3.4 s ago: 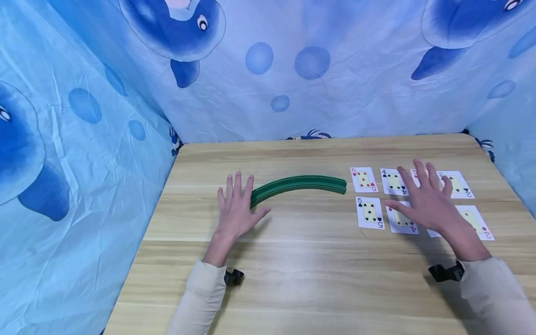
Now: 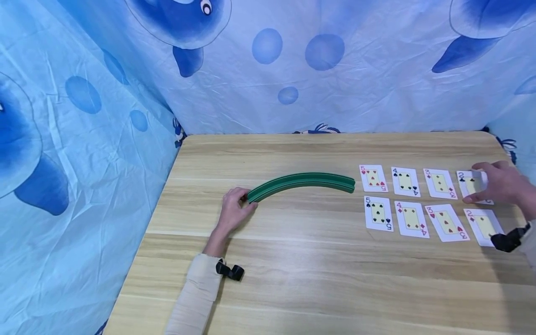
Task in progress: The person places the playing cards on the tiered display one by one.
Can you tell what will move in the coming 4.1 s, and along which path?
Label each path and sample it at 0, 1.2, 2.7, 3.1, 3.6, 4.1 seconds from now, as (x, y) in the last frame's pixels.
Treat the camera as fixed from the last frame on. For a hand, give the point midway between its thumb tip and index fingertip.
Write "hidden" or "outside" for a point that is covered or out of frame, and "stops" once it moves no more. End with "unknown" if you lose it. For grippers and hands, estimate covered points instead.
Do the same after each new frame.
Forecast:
black two playing card: hidden (494, 182) (329, 158) (297, 163) (266, 172) (257, 178)

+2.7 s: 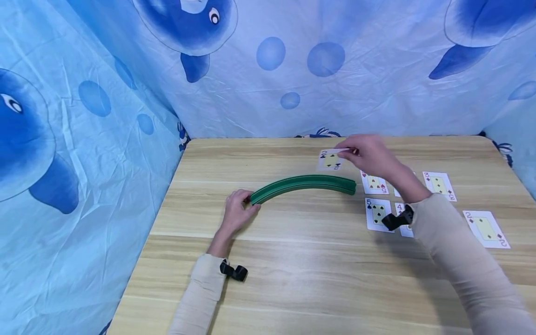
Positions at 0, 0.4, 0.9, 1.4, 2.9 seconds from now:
black two playing card: (332, 160) (300, 165) (269, 174) (261, 180) (262, 183)
right hand: (335, 152) (299, 157) (266, 166) (256, 172) (321, 160)

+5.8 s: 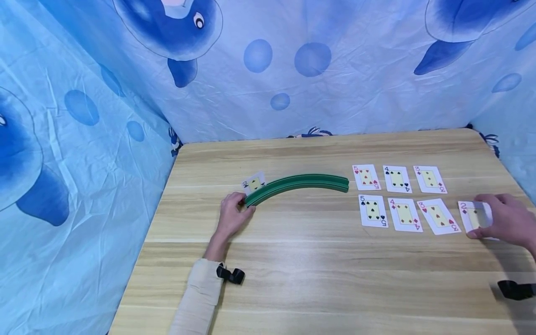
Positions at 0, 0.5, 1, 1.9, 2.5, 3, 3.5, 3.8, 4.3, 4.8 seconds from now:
two of diamonds playing card: (477, 219) (484, 218) (492, 223) (477, 211) (413, 186) (368, 178) (332, 174) (308, 175) (282, 178) (262, 188)
right hand: (472, 221) (483, 221) (499, 218) (487, 204) (424, 182) (375, 172) (336, 166) (309, 167) (280, 170) (259, 180)

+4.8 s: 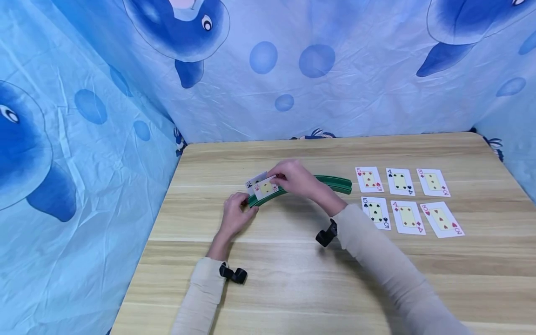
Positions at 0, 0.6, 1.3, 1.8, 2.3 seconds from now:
right hand: (263, 180) (258, 186) (261, 185) (277, 172) (320, 162)

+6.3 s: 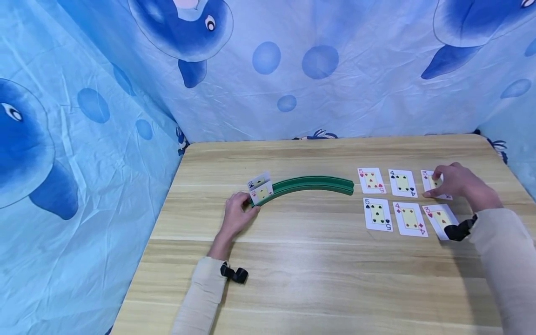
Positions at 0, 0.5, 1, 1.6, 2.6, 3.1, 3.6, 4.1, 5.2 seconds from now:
three of diamonds playing card: (436, 184) (439, 180) (444, 181) (445, 184) (378, 161) (343, 163) (313, 166) (293, 169) (284, 174)
right hand: (430, 188) (437, 180) (448, 178) (458, 179) (385, 155) (346, 156) (314, 159) (292, 162) (282, 169)

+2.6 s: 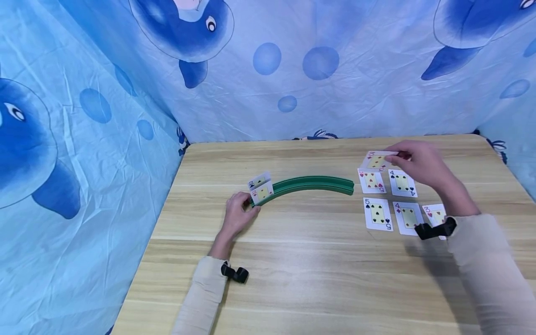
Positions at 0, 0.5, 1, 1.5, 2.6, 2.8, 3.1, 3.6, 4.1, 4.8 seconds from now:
three of diamonds playing card: (378, 161) (343, 163) (313, 166) (293, 169) (284, 174) stops
right hand: (385, 155) (347, 156) (314, 159) (292, 162) (282, 169) (285, 167) (299, 162) (333, 154) (374, 158) (417, 175)

